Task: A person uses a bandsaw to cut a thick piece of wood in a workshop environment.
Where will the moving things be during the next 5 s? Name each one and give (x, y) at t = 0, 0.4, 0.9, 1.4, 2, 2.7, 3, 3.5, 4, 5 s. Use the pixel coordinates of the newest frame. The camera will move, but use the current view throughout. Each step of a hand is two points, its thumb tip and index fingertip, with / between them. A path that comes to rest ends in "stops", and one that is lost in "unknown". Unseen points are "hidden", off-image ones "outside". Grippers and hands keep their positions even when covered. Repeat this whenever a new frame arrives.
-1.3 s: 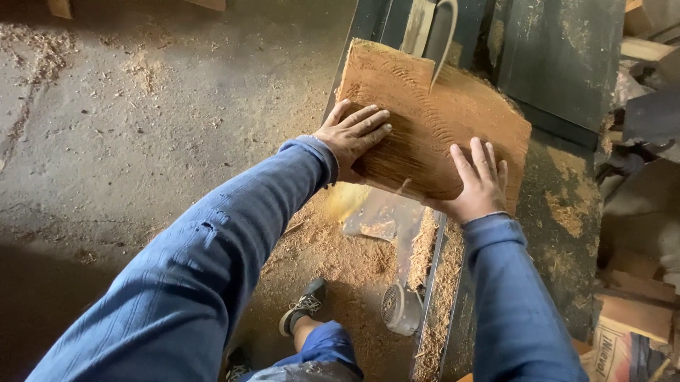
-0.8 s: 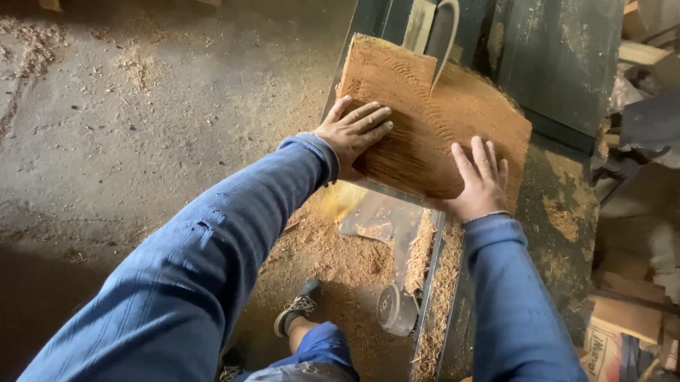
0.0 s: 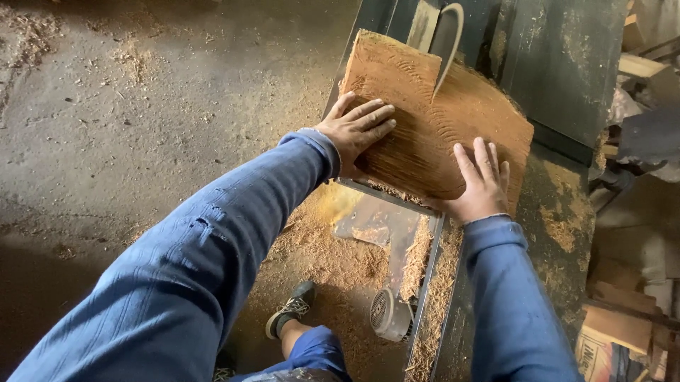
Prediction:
thick reddish-brown wood slab: (431, 123) (433, 117) (435, 110) (435, 104) (435, 97) (438, 92) (437, 90) (439, 88) (442, 88) (443, 91)
left hand: (362, 179)/(396, 122) (362, 172)/(396, 118) (364, 167)/(398, 111) (368, 162)/(399, 104) (367, 153)/(401, 98) (369, 150)/(404, 93) (370, 149)/(405, 90) (372, 145)/(406, 88) (375, 127)/(407, 87) (375, 139)/(404, 87)
right hand: (435, 200)/(456, 144) (436, 198)/(459, 140) (430, 194)/(459, 133) (431, 188)/(461, 126) (432, 181)/(461, 122) (433, 180)/(463, 117) (432, 176)/(464, 115) (436, 173)/(465, 112) (436, 171)/(467, 111) (432, 171)/(466, 117)

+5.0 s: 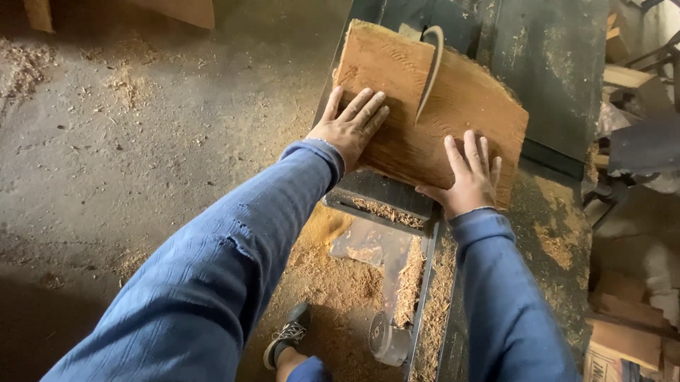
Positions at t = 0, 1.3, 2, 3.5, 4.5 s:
thick reddish-brown wood slab: (424, 112) (422, 103) (423, 99) (422, 89) (423, 79)
left hand: (358, 162)/(384, 109) (370, 137)/(388, 99) (365, 124)/(390, 98) (368, 109)/(390, 86) (357, 113)/(395, 76)
right hand: (417, 192)/(448, 137) (418, 181)/(448, 125) (420, 180)/(448, 123) (422, 169)/(450, 112) (422, 153)/(453, 102)

